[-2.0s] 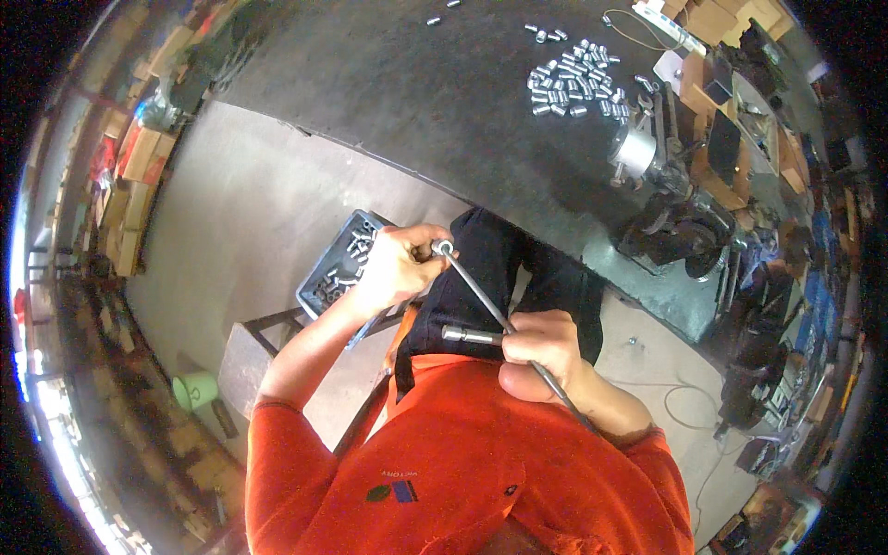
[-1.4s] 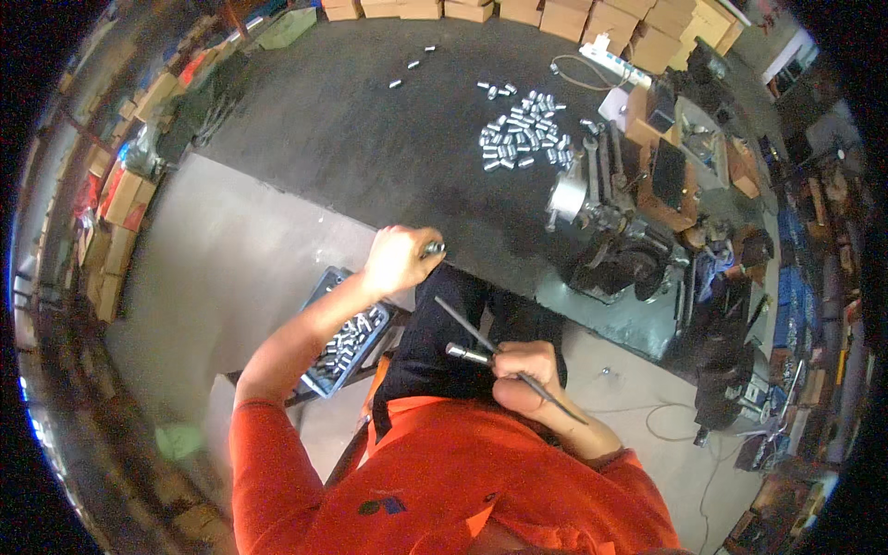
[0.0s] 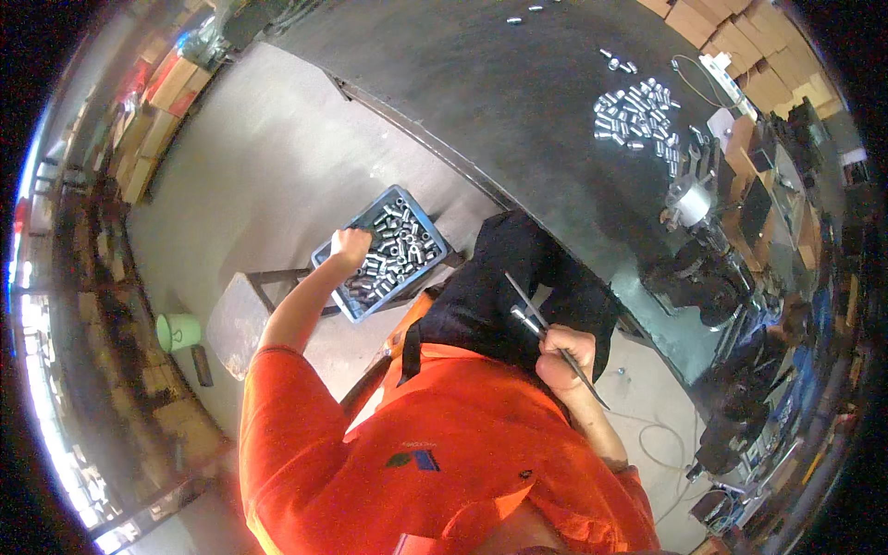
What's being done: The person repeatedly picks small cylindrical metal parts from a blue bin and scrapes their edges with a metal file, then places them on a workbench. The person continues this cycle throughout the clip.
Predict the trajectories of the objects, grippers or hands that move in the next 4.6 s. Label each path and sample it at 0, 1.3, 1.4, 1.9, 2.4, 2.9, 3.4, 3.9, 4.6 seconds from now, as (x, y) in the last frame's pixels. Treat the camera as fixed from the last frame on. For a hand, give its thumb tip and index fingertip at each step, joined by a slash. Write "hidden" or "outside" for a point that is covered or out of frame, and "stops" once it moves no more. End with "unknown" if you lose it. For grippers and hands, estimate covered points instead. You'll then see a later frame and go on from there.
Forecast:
long metal file: (556, 341) (546, 341) (549, 340) (539, 335) (543, 334) (558, 340) (547, 356) (525, 348) (562, 349)
steel rod tool with cylindrical tip: (529, 323) (514, 318) (516, 316) (510, 311) (513, 309) (527, 316) (509, 348) (484, 320) (535, 327)
small cylindrical metal socket: hidden (479, 289) (482, 295) (487, 296) (489, 291) (479, 269) (465, 270) (485, 283) (601, 102)
left hand: (358, 249)/(361, 248) (471, 269)/(485, 286) (471, 273)/(488, 293) (489, 289)/(493, 294) (489, 283)/(495, 281) (466, 249)/(489, 272) (467, 278)/(474, 262) (478, 294)/(489, 280) (606, 122)/(605, 101)
right hand: (540, 356)/(558, 356) (526, 356)/(544, 356) (527, 355)/(547, 353) (517, 352)/(539, 346) (523, 348)/(542, 346) (537, 356)/(557, 352) (528, 388)/(558, 378) (499, 360)/(522, 353) (542, 362)/(560, 369)

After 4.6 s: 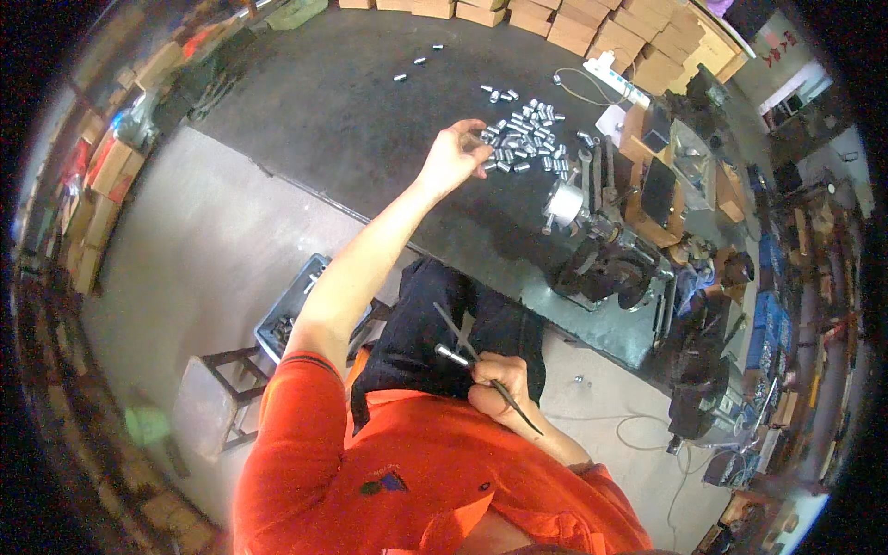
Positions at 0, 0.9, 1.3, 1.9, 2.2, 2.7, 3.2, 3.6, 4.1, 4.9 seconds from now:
long metal file: (486, 370) (475, 370) (476, 372) (461, 372) (454, 375) (452, 373) (464, 385) (449, 384) (479, 373) (474, 372)
steel rod tool with cylindrical tip: (455, 357) (446, 359) (445, 360) (427, 358) (424, 361) (427, 358) (428, 381) (402, 364) (445, 360) (443, 361)
small cylindrical metal socket: hidden hidden hidden (391, 349) (402, 353) (408, 350) (384, 327) (406, 339) (468, 186) hidden
left hand: (487, 156)/(485, 137) (300, 323)/(301, 319) (301, 319)/(296, 313) (376, 326)/(395, 351) (401, 347)/(405, 350) (410, 351)/(414, 347) (385, 331)/(390, 315) (403, 350)/(408, 332) (471, 196)/(470, 179) (292, 329)/(287, 322)
right hand: (471, 387)/(489, 389) (467, 387)/(483, 385) (465, 389)/(482, 385) (446, 393)/(465, 384) (442, 391)/(458, 383) (438, 391)/(453, 383) (448, 415)/(474, 400) (425, 393)/(445, 383) (466, 391)/(485, 390) (467, 389)/(482, 386)

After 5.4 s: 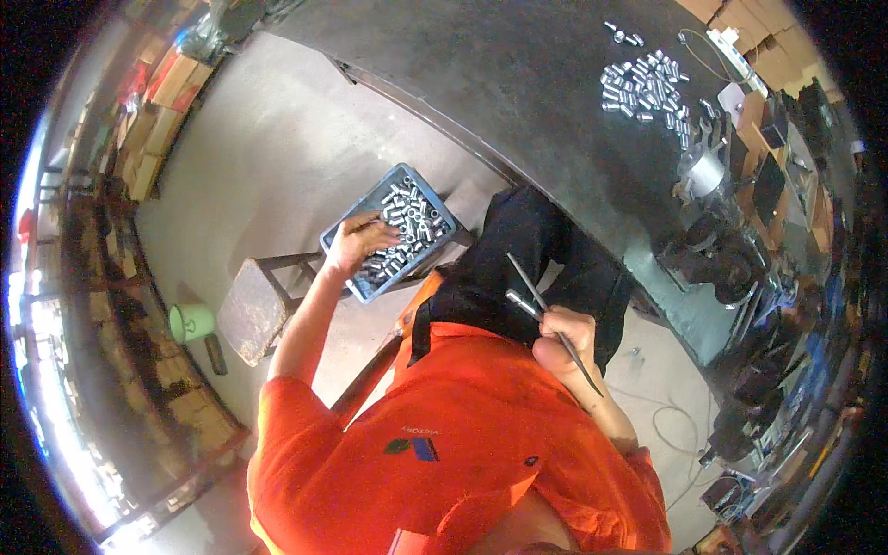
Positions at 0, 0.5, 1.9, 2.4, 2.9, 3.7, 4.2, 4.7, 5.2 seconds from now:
long metal file: (554, 325) (556, 316) (543, 331) (560, 337) (560, 335) (551, 327) (553, 328) (547, 326) (545, 295)
steel rod tool with cylindrical tip: (524, 305) (523, 293) (505, 318) (526, 319) (529, 315) (521, 310) (523, 313) (514, 306) (511, 272)
small cylindrical metal socket: hidden (472, 266) (472, 253) (464, 206) (616, 92) hidden hidden hidden hidden
small cylindrical metal socket: hidden hidden hidden hidden hidden hidden (370, 218) (415, 224) (485, 258)
left hand: (382, 227)/(387, 221) (473, 278)/(477, 254) (474, 263)/(483, 246) (477, 216)/(474, 208) (625, 106)/(619, 92) (362, 232)/(352, 235) (378, 220)/(368, 219) (413, 234)/(413, 217) (478, 266)/(489, 249)
right hand: (543, 340)/(557, 340) (535, 334)/(556, 331) (521, 356)/(547, 350) (537, 357)/(561, 355) (544, 350)/(561, 355) (539, 344)/(556, 344) (538, 345)/(554, 344) (528, 341)/(549, 341) (522, 313)/(544, 307)

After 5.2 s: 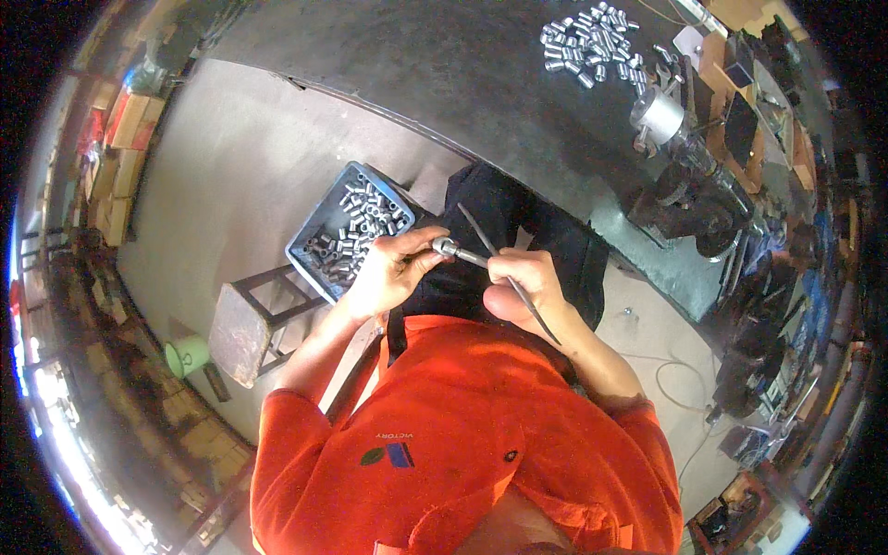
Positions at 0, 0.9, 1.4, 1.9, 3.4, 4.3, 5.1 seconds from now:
long metal file: (509, 275) (531, 295) (503, 299) (541, 304) (531, 307) (510, 297) (513, 318)
steel rod tool with cylindrical tip: (469, 257) (487, 279) (453, 282) (503, 285) (495, 291) (476, 283) (471, 309)
small cylindrical metal socket: (443, 246) (415, 221) (446, 242) (499, 138) hidden hidden hidden
small cylindrical metal socket: hidden hidden hidden hidden (338, 223) (451, 272) (429, 245)
left hand: (436, 255)/(445, 235) (424, 228)/(423, 217) (449, 260)/(453, 236) (510, 144)/(500, 131) (352, 227)/(348, 230) (453, 272)/(458, 267) (433, 249)/(439, 233)
right hand: (487, 297)/(511, 288) (508, 325)/(535, 314) (477, 322)/(501, 313) (523, 322)/(543, 324) (516, 324)/(534, 323) (495, 323)/(514, 314) (495, 351)/(523, 338)

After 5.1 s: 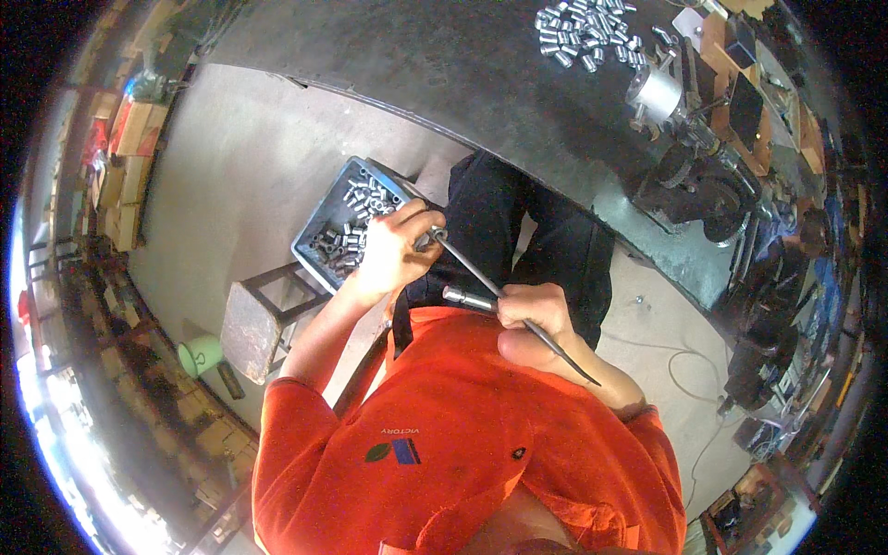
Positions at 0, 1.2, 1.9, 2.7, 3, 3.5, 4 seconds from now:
long metal file: (515, 308) (542, 301) (529, 300) (532, 301) (520, 285) stops
steel rod tool with cylindrical tip: (472, 300) (504, 287) (492, 287) (494, 286) (479, 269) (486, 258) (485, 259)
small cylindrical metal socket: (430, 236) (542, 10) hidden hidden hidden hidden hidden
small cylindrical metal socket: hidden hidden hidden (349, 212) (425, 242) (443, 243) (459, 246)
left hand: (435, 241)/(440, 224) (562, 22)/(553, 11) (360, 222)/(364, 212) (358, 216)/(358, 213) (407, 239)/(425, 231) (425, 227)/(451, 244) (464, 255)/(471, 244)
right hand: (497, 342)/(526, 328) (525, 322)/(545, 324) (515, 322)/(534, 319) (517, 323)/(537, 319) (503, 310)/(525, 303) (505, 302)/(529, 291) (503, 299)/(522, 291)

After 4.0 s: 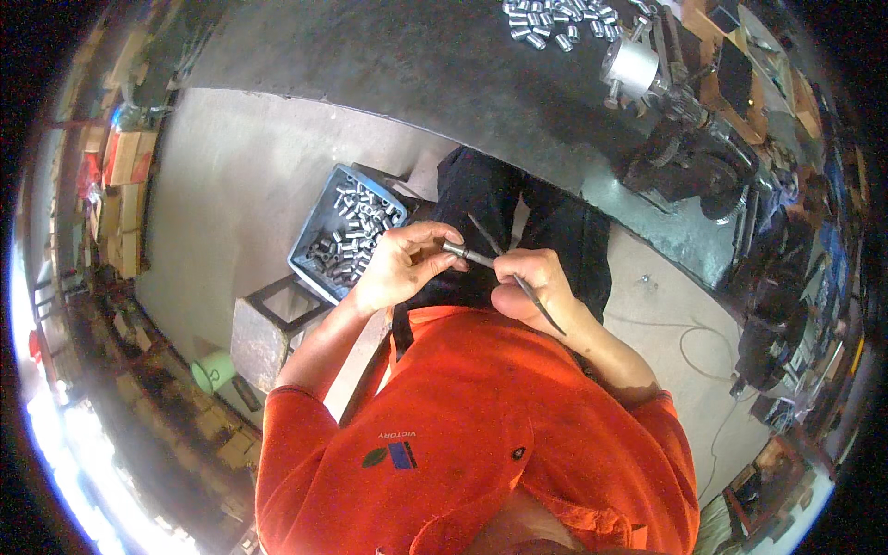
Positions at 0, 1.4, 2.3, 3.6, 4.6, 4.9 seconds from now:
long metal file: (516, 275) (513, 299) (535, 292) (530, 287) (515, 273) (502, 273)
steel rod tool with cylindrical tip: (475, 257) (472, 289) (497, 278) (492, 272) (470, 256) (466, 259)
small cylindrical metal socket: (447, 246) (429, 207) hidden hidden hidden hidden
small cylindrical metal socket: hidden hidden hidden (339, 214) (416, 235) (441, 251)
left hand: (453, 255)/(459, 243) (439, 212)/(435, 196) (362, 145)/(360, 128) (344, 216)/(353, 216) (397, 221)/(429, 229) (446, 251)/(446, 248)
right hand: (496, 296)/(515, 286) (498, 327)/(522, 319) (525, 312)/(542, 310) (516, 311)/(537, 303) (496, 296)/(516, 287) (486, 296)/(506, 285)

